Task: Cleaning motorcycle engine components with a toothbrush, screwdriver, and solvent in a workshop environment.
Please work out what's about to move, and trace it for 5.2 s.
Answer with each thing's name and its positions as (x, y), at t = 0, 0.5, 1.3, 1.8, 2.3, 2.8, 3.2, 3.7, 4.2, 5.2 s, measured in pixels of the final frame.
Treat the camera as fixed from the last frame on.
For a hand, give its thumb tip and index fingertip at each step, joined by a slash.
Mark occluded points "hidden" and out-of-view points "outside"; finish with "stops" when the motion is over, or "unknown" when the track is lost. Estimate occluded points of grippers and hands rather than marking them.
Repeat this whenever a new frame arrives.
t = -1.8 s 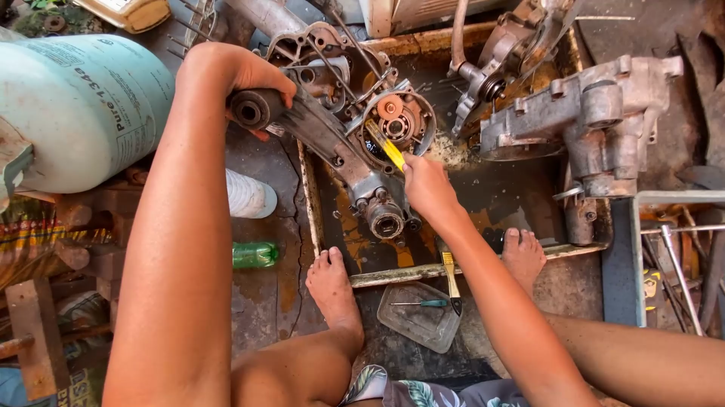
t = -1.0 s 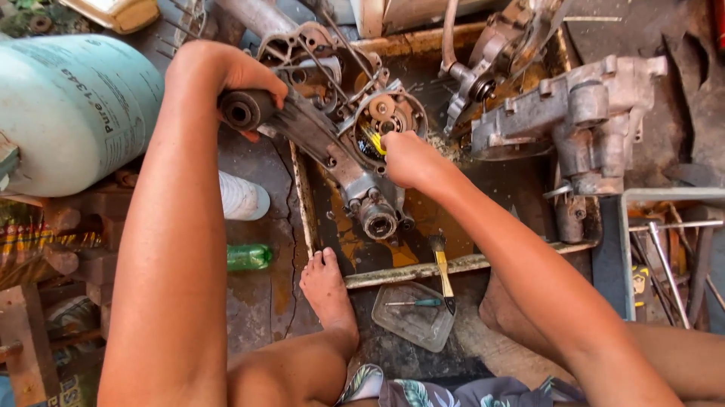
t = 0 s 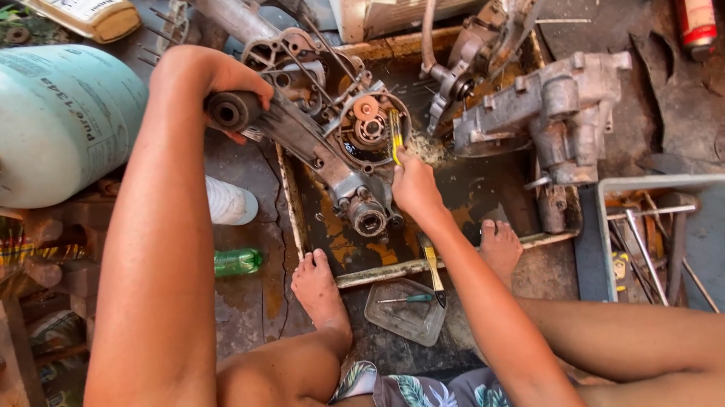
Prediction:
yellow-handled wire brush: (397, 142) (397, 138) (392, 129) (388, 152) (392, 132) (396, 131) (394, 129) (392, 125) (387, 151) (380, 147)
right hand: (399, 167)/(400, 149) (405, 163)/(402, 148) (406, 166)/(398, 136) (411, 191)/(392, 161) (397, 166)/(396, 141) (402, 155)/(396, 137) (401, 157)/(396, 135) (405, 152)/(395, 136) (403, 172)/(394, 168) (398, 173)/(385, 155)

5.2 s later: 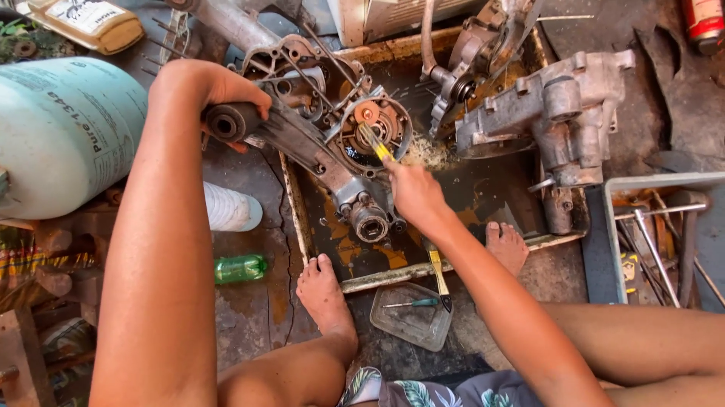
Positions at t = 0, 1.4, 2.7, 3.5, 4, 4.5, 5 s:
yellow-handled wire brush: (382, 151) (398, 157) (405, 157) (385, 149) (383, 158) (408, 183) (434, 226)
left hand: (270, 113)/(247, 116) (271, 112)/(248, 115) (271, 114)/(245, 125) (270, 117)/(247, 125) (270, 116)/(246, 125) (272, 117)/(246, 126) (270, 117)/(245, 136)
right hand: (400, 177)/(387, 160) (427, 195)/(406, 159) (428, 194)/(409, 163) (397, 171)/(388, 159) (393, 183)/(388, 169) (426, 206)/(415, 193) (437, 242)/(435, 230)

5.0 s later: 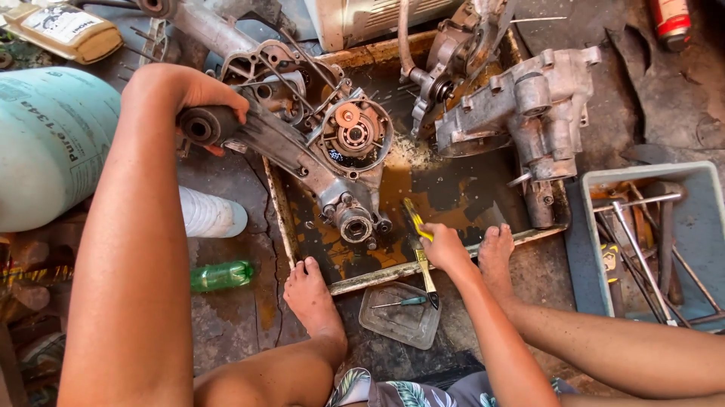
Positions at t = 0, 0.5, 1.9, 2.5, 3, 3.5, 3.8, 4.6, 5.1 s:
yellow-handled wire brush: (419, 224) (381, 165) (383, 162) (404, 175) (419, 197) (389, 198) (387, 195) (380, 201) (394, 192)
left hand: (248, 119)/(223, 139) (249, 118)/(225, 129) (245, 116)/(225, 124) (244, 114)/(227, 124) (246, 115)/(226, 128) stops
right hand: (422, 240)/(421, 228) (381, 183)/(383, 170) (383, 191)/(384, 168) (407, 193)/(407, 175) (420, 210)/(420, 195) (390, 216)/(390, 197) (392, 222)/(390, 199) (389, 229)/(383, 203) (399, 220)/(396, 197)

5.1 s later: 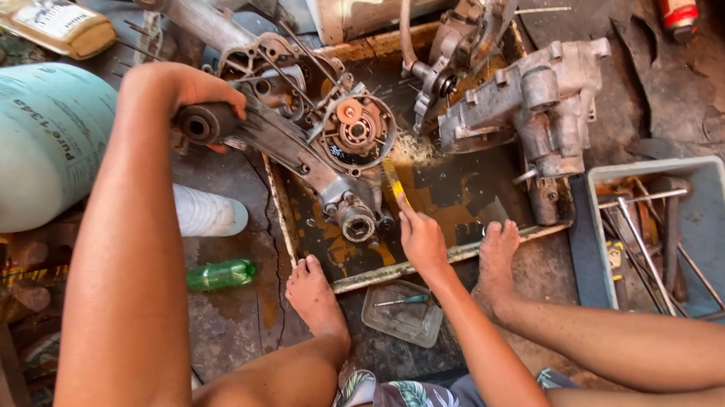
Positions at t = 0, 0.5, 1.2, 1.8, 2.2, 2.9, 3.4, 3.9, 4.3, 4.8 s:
yellow-handled wire brush: (398, 189) (384, 201) (390, 197) (390, 201) (391, 205) (398, 210) (390, 211) (390, 212) (397, 207) (421, 216)
right hand: (403, 217)/(400, 194) (390, 227)/(385, 202) (402, 223)/(392, 199) (400, 227)/(391, 202) (402, 232)/(394, 208) (408, 237)/(401, 213) (395, 237)/(391, 213) (400, 241)/(394, 214) (414, 233)/(403, 208) (426, 238)/(424, 223)

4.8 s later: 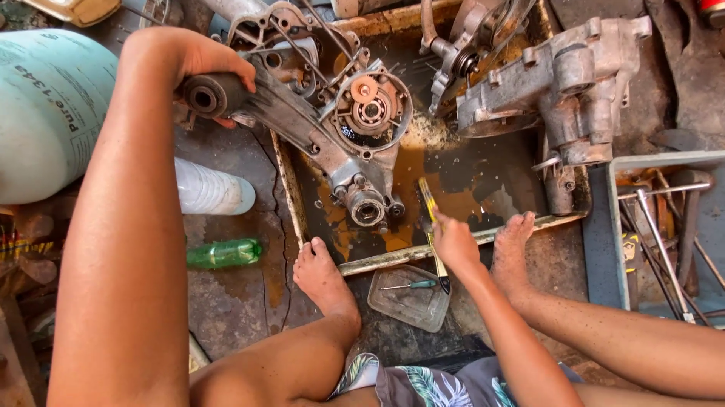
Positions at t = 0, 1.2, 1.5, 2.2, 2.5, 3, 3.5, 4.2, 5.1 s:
yellow-handled wire brush: (431, 205) (405, 190) (405, 187) (402, 184) (411, 193) (432, 202) (394, 170) (366, 155) (360, 147)
right hand: (436, 226)/(434, 211) (428, 213)/(413, 194) (448, 218)/(414, 191) (421, 208)/(409, 192) (426, 217)/(419, 202) (441, 220)/(437, 208) (410, 196)/(399, 175) (384, 173)/(372, 157) (408, 164)/(364, 144)

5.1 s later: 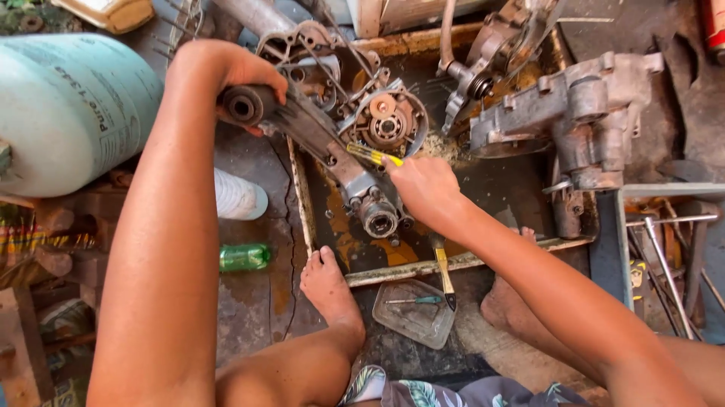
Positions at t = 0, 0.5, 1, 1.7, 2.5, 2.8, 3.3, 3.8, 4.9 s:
yellow-handled wire brush: (379, 157) (400, 172) (404, 182) (407, 182) (402, 183) (400, 180) (404, 184) (400, 179) (383, 169)
right hand: (426, 176)/(384, 155) (451, 191)/(404, 169) (445, 205)/(408, 183) (450, 209)/(411, 184) (442, 206)/(405, 182) (443, 207)/(403, 181) (446, 214)/(408, 185) (437, 202)/(399, 179) (409, 188)/(383, 167)

